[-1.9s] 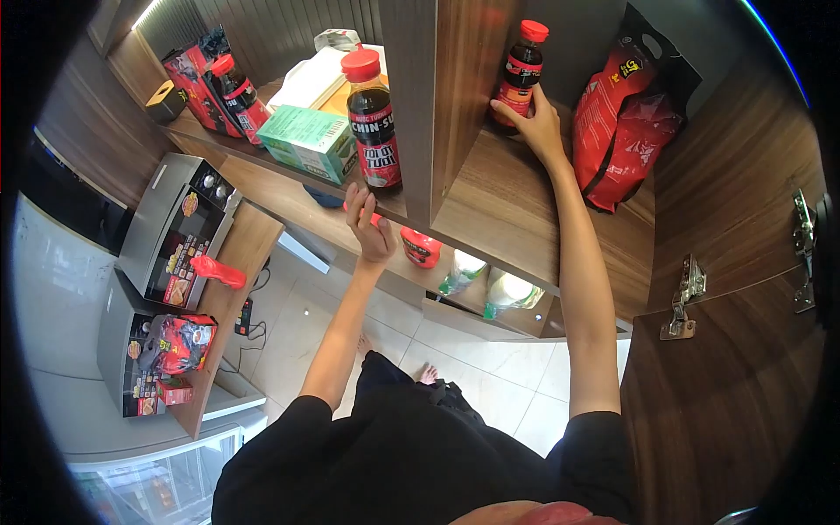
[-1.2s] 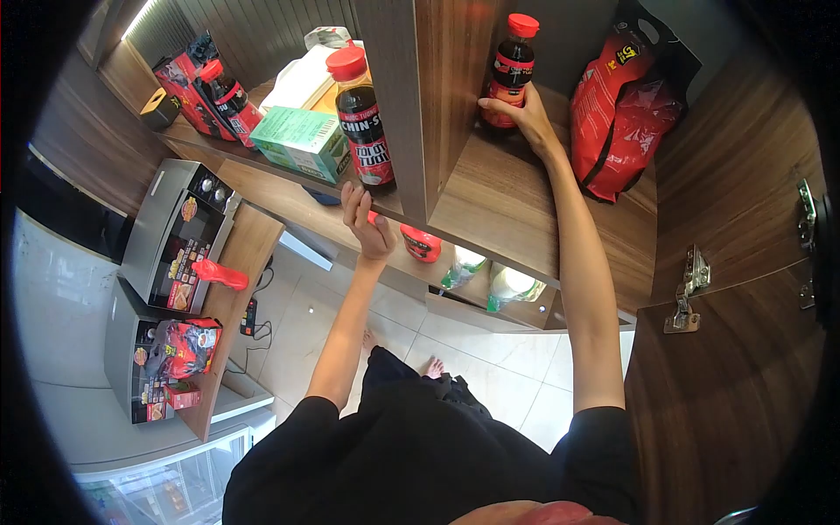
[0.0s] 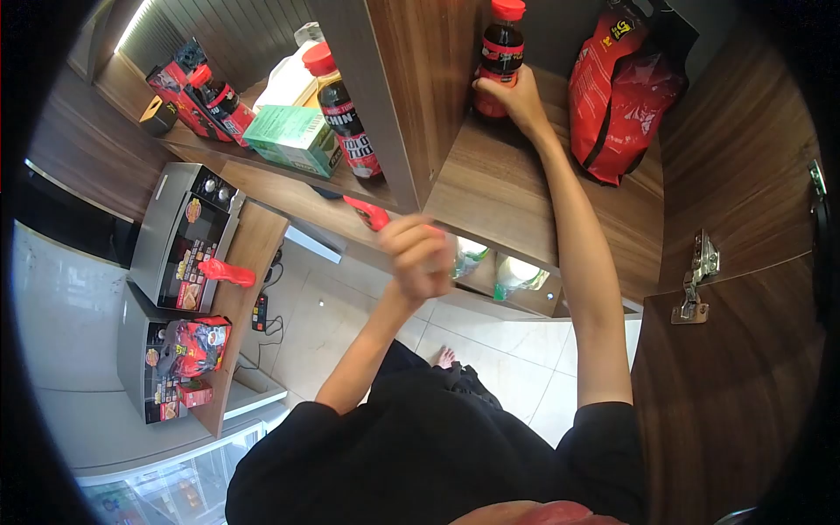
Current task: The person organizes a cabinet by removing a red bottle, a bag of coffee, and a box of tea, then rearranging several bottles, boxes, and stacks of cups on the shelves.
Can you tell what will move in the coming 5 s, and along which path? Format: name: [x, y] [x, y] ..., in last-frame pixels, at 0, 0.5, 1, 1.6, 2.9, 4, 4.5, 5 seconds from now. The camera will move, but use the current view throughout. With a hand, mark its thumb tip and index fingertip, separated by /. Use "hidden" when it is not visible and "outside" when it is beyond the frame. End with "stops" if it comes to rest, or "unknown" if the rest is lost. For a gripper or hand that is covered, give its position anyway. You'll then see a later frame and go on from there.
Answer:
small dark sauce bottle with red cap: [500, 60] [514, 64] [520, 58] [523, 62] [529, 84] [529, 85] [529, 84] [519, 69]
left hand: [449, 241]/[439, 236] [547, 88]/[492, 51] [544, 72]/[527, 60] [551, 70]/[526, 50] [542, 62]/[524, 61] stops
right hand: [476, 83]/[480, 71] [505, 93]/[498, 79] [505, 90]/[507, 73] [513, 83]/[521, 71] [509, 73]/[519, 69] stops

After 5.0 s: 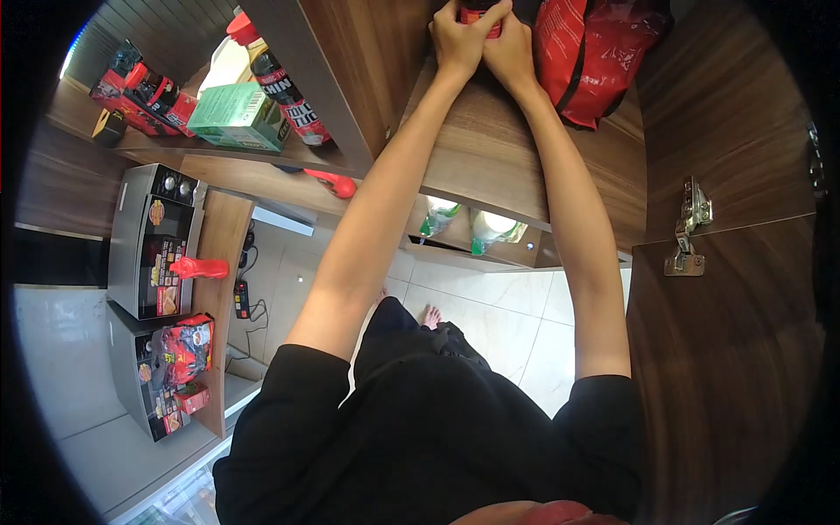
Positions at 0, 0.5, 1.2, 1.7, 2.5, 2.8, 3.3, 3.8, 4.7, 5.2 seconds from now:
small dark sauce bottle with red cap: [478, 12] outside outside outside [485, 30] [485, 29] [479, 23] [479, 23] [479, 19] [477, 14]

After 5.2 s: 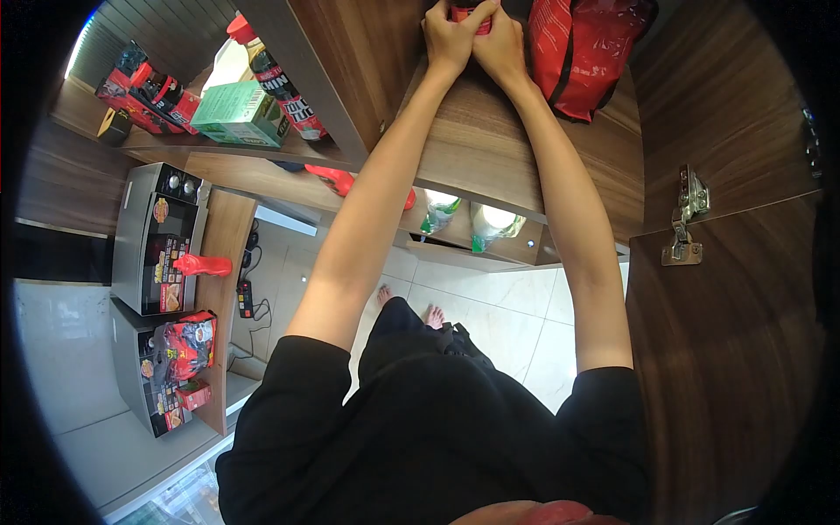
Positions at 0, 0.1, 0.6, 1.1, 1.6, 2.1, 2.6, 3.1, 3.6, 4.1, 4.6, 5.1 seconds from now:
small dark sauce bottle with red cap: [470, 12] [470, 12] outside [503, 30] [370, 301] [250, 269] [277, 190] [296, 177] [292, 168] stops
red and black G7 coffee bag: [585, 50] [585, 50] [585, 50] [585, 50] [585, 50] [585, 50] [585, 50] [585, 50] [585, 50] [581, 31] [595, 199] [532, 378]
left hand: outside/[475, 0] outside/[474, 0] [496, 3]/[480, 4] [524, 69]/[491, 44] [403, 318]/[365, 280] [270, 268]/[251, 264] [291, 196]/[281, 185] [305, 171]/[296, 176] [341, 256]/[337, 241] [439, 273]/[424, 268] [456, 270]/[445, 225] [441, 269]/[497, 287]
right hand: [457, 13]/[471, 11] [458, 13]/[473, 10] [462, 19]/[477, 10] [482, 72]/[492, 51] [373, 309]/[388, 261] [279, 291]/[281, 258] [298, 227]/[309, 213] [335, 243]/[346, 240] [503, 135]/[589, 139] [532, 79]/[622, 81] [538, 274]/[610, 255] [502, 378]/[536, 371]

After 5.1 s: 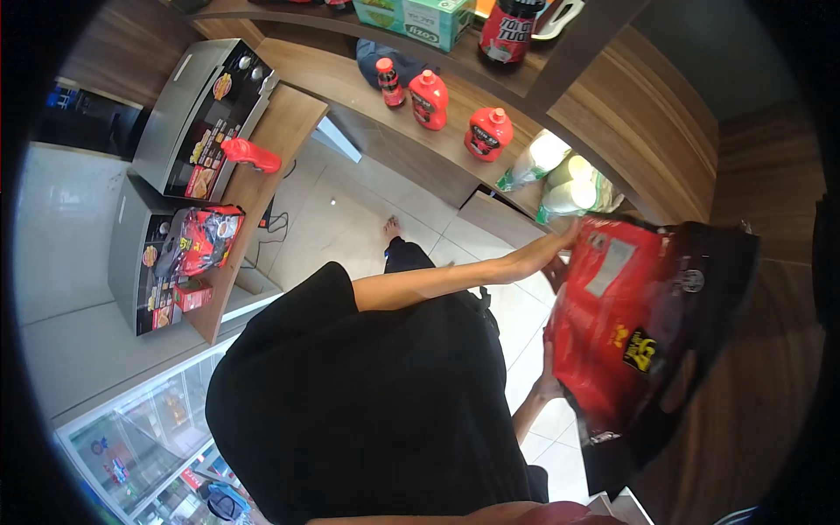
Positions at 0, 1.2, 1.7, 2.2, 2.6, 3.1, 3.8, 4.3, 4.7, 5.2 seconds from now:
red and black G7 coffee bag: [637, 328] [296, 103] [286, 94] [303, 94] [298, 98] stops
dark wooden cabinet door: [742, 407] [742, 407] [742, 407] [742, 407] [742, 407] [742, 407] [720, 475] [708, 353] [760, 351] [760, 351]
left hand: [572, 220]/[592, 254] [291, 132]/[318, 137] [293, 113]/[304, 112] [297, 114]/[318, 113] [315, 123]/[326, 125] [420, 171]/[422, 173] [498, 276]/[495, 273] [400, 359]/[400, 355] [381, 453]/[392, 446] [378, 444]/[380, 429]
right hand: [566, 338]/[599, 337] [329, 128]/[336, 102] [324, 93]/[318, 77] [339, 106]/[345, 85] [346, 145]/[345, 133] [503, 251]/[510, 246] [592, 435]/[611, 426] [467, 319]/[499, 306] [377, 370]/[386, 360] [375, 398]/[382, 389]

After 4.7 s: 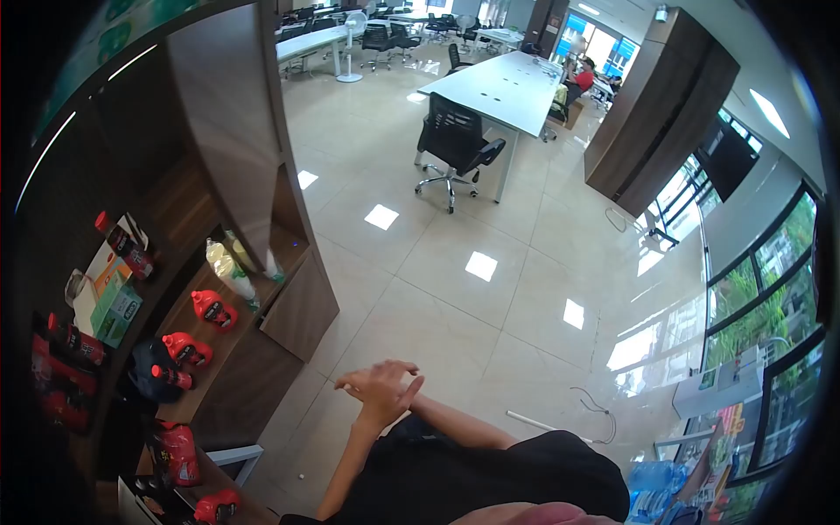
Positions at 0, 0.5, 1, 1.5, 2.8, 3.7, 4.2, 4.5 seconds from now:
left hand: [420, 379]/[414, 371] [500, 404]/[487, 407] [508, 400]/[500, 402] [507, 393]/[501, 395] [497, 392]/[491, 393] [503, 390]/[495, 396] [501, 390]/[491, 394] [489, 390]/[481, 394]
right hand: [351, 394]/[340, 385] [448, 416]/[440, 411] [456, 416]/[447, 411] [457, 410]/[448, 406] unknown

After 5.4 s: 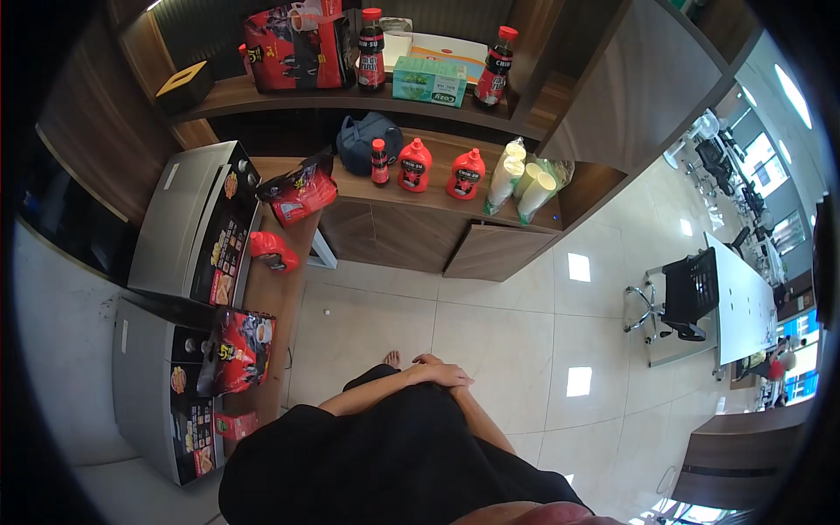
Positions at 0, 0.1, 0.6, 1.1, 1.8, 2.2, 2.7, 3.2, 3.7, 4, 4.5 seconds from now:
dark wooden cabinet door: [637, 85] [637, 85] [637, 85] [637, 85] [629, 74] [628, 77] [619, 81] [627, 90] [629, 73] [633, 79] [637, 95]
left hand: [469, 382]/[463, 378] [467, 380]/[468, 380] [398, 303]/[389, 294] [348, 400]/[332, 403] [349, 361]/[338, 360] [352, 367]/[345, 367] [354, 361]/[352, 362] [353, 356]/[353, 357] [350, 375]/[347, 376] [355, 360]/[354, 361] [354, 372]/[349, 373]

